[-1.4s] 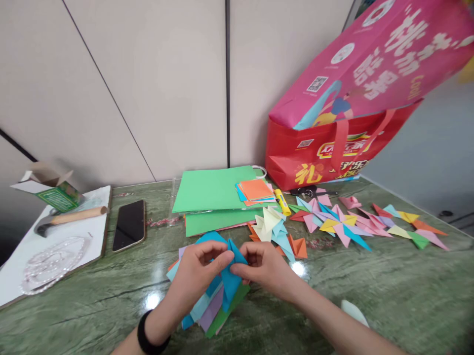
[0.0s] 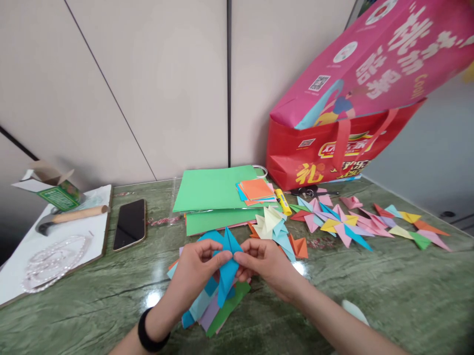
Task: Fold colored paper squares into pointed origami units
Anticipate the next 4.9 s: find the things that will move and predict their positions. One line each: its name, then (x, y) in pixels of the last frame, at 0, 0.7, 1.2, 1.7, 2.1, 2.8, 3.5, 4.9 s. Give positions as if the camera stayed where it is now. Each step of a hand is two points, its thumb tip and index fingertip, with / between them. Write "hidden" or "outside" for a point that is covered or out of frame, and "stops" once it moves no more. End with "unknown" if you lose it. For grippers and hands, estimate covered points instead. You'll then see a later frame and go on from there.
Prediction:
blue folded origami paper: (228, 266) (228, 253) (229, 257) (224, 255) (227, 252) (227, 266) (227, 268) (230, 244)
left hand: (234, 254)/(229, 257) (231, 253)/(229, 234) (225, 255)/(231, 250) (223, 252)/(225, 246) (228, 253)/(229, 247) (231, 258)/(234, 257) (231, 255)/(234, 254) (232, 249)/(224, 230)
right hand: (233, 253)/(237, 259) (238, 246)/(237, 249) (235, 250)/(236, 256) (235, 259)/(231, 241) (234, 263)/(227, 242) (239, 260)/(229, 258) (241, 259)/(232, 256) (236, 255)/(239, 249)

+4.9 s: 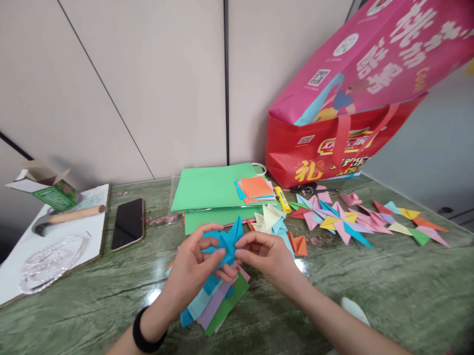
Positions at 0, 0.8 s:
left hand: (231, 249)/(222, 229) (235, 253)/(229, 255)

